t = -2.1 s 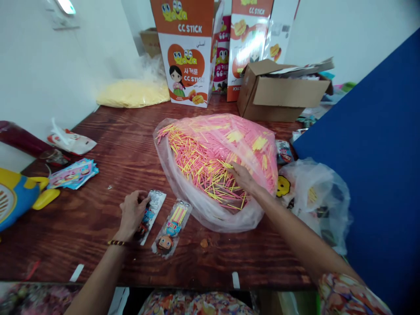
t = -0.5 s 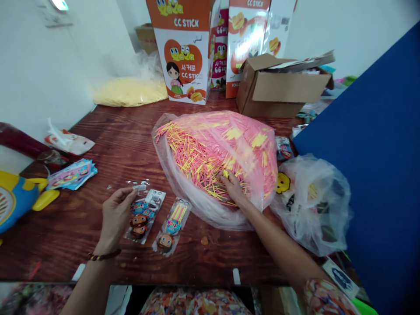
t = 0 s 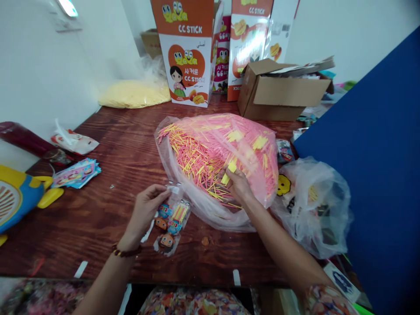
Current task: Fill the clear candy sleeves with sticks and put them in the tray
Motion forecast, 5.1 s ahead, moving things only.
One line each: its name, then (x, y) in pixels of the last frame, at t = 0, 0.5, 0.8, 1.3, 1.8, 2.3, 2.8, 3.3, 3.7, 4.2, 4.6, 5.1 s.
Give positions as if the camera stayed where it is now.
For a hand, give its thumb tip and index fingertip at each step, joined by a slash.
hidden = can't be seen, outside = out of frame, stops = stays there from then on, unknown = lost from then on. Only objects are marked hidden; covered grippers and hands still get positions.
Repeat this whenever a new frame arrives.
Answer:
clear cartoon-printed candy sleeve: (167, 208) (193, 213) (193, 212) (199, 211) (199, 210) (201, 207) (203, 200) (201, 193) (192, 186) (186, 195) (181, 201) (176, 226)
bunch of yellow candy sticks: (229, 172) (224, 173) (210, 184) (229, 174) (223, 180) (216, 185) (210, 188) (205, 186) (198, 179) (190, 183) (186, 188) (181, 211)
left hand: (171, 192)/(167, 194) (203, 194)/(199, 201) (204, 196)/(199, 202) (204, 198)/(201, 207) (204, 196)/(201, 206) (206, 193)/(206, 200) (209, 188)/(211, 187) (203, 183)/(207, 182) (190, 179)/(195, 175) (190, 188)/(193, 184) (190, 194)/(189, 197) (172, 219)/(173, 210)
right hand: (226, 168)/(224, 169) (219, 172)/(217, 173) (208, 188)/(211, 192) (227, 168)/(224, 167) (221, 175)/(220, 174) (213, 180)/(209, 179) (215, 179)/(205, 175) (213, 172)/(206, 170) (228, 157)/(226, 162) (197, 179)/(200, 186) (195, 181)/(198, 186) (189, 203)/(192, 208)

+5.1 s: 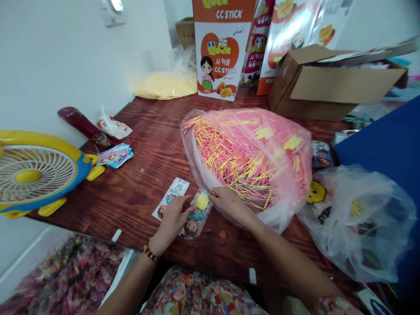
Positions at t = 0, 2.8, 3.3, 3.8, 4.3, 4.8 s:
clear cartoon-printed candy sleeve: (196, 215) (205, 220) stops
clear cartoon-printed candy sleeve: hidden (165, 198) (169, 196) (177, 193) (188, 198) (224, 188)
left hand: (193, 208)/(193, 200) (164, 180)/(166, 180) (171, 177)/(170, 177) (179, 180)/(177, 178) (190, 184)/(186, 183) (229, 176)/(226, 179)
right hand: (209, 196)/(211, 201) (250, 165)/(254, 171) (250, 175)/(248, 174) unknown

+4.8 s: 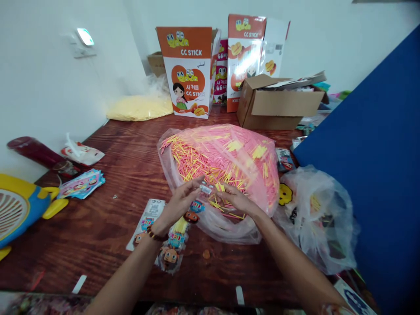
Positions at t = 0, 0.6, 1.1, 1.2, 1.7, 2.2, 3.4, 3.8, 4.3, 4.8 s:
clear cartoon-printed candy sleeve: (198, 204) (194, 202) (188, 226) (185, 227) (189, 220) (200, 214) (202, 222) (197, 221) (199, 217) (198, 216)
bunch of mostly yellow candy sticks: hidden hidden hidden hidden (227, 178) (228, 179) (214, 192) (215, 190) (225, 177) (221, 179)
left hand: (201, 191)/(201, 195) (196, 189)/(195, 190) (195, 208)/(190, 209) (192, 208)/(188, 210) (195, 202)/(192, 203) (207, 196)/(203, 200) (208, 205)/(207, 210) (206, 204)/(201, 214) (204, 200)/(202, 211) (203, 199)/(202, 210)
right hand: (216, 193)/(218, 196) (224, 189)/(227, 191) (219, 190)/(219, 193) (217, 194)/(214, 197) (221, 181)/(222, 184) (222, 182)/(223, 182) (211, 197)/(215, 200) (213, 194)/(216, 197) (226, 169)/(223, 172) unknown

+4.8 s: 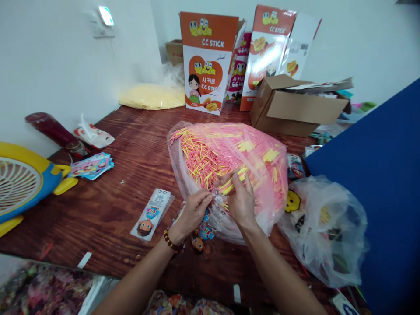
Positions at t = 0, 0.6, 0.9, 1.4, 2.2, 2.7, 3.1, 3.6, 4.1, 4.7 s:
clear cartoon-printed candy sleeve: (206, 212) (209, 211) (209, 210) (217, 205) (203, 198) (201, 199) (197, 203) (189, 217) (181, 232) (184, 222)
bunch of mostly yellow candy sticks: (235, 178) (229, 180) (225, 187) (224, 193) (213, 186) (209, 188) (206, 188) (197, 195) (186, 215) (187, 213)
left hand: (212, 195)/(210, 206) (214, 195)/(215, 202) (215, 192)/(214, 201) (220, 190)/(221, 193) (209, 184)/(212, 186) (205, 185)/(208, 183) (208, 198)/(204, 198) (198, 204)/(196, 204) (182, 219)/(181, 207) (213, 215)/(210, 221)

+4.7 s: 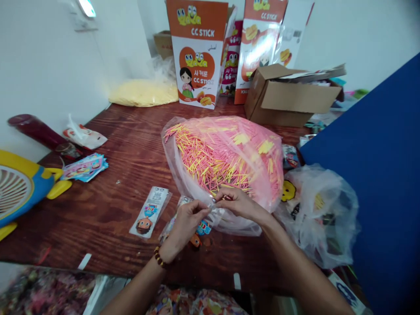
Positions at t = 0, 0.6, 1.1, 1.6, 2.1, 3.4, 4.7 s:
clear cartoon-printed candy sleeve: (204, 225) (203, 226) (202, 226) (203, 229) (206, 230) (207, 215) (216, 197)
left hand: (211, 208)/(208, 215) (207, 211)/(204, 222) (204, 211)/(202, 222) (207, 214)/(203, 225) (209, 215)/(206, 224) (211, 202)/(209, 207) (221, 186)/(221, 188)
right hand: (215, 204)/(217, 205) (228, 168)/(226, 169) (227, 169)/(223, 168) (223, 170)/(221, 171) (227, 170)/(234, 174) (227, 180)/(227, 181) (228, 169)/(219, 172)

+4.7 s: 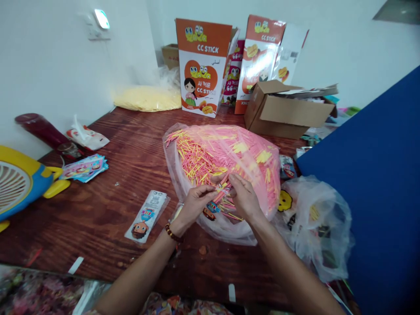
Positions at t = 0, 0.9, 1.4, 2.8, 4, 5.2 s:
clear cartoon-printed candy sleeve: (214, 204) (213, 194) (207, 189) (203, 198) (177, 230) (174, 231)
bunch of pink and yellow candy sticks: (223, 188) (216, 185) (209, 182) (207, 186) (181, 216) (179, 217)
left hand: (219, 193)/(219, 194) (211, 184)/(214, 190) (200, 178)/(205, 180) (210, 194)/(207, 195) (174, 228)/(174, 215) (151, 204)/(144, 198)
right hand: (227, 176)/(217, 179) (217, 168)/(208, 168) (246, 162)/(236, 163) (212, 186)/(213, 190) (192, 209)/(194, 209) (235, 179)/(231, 181)

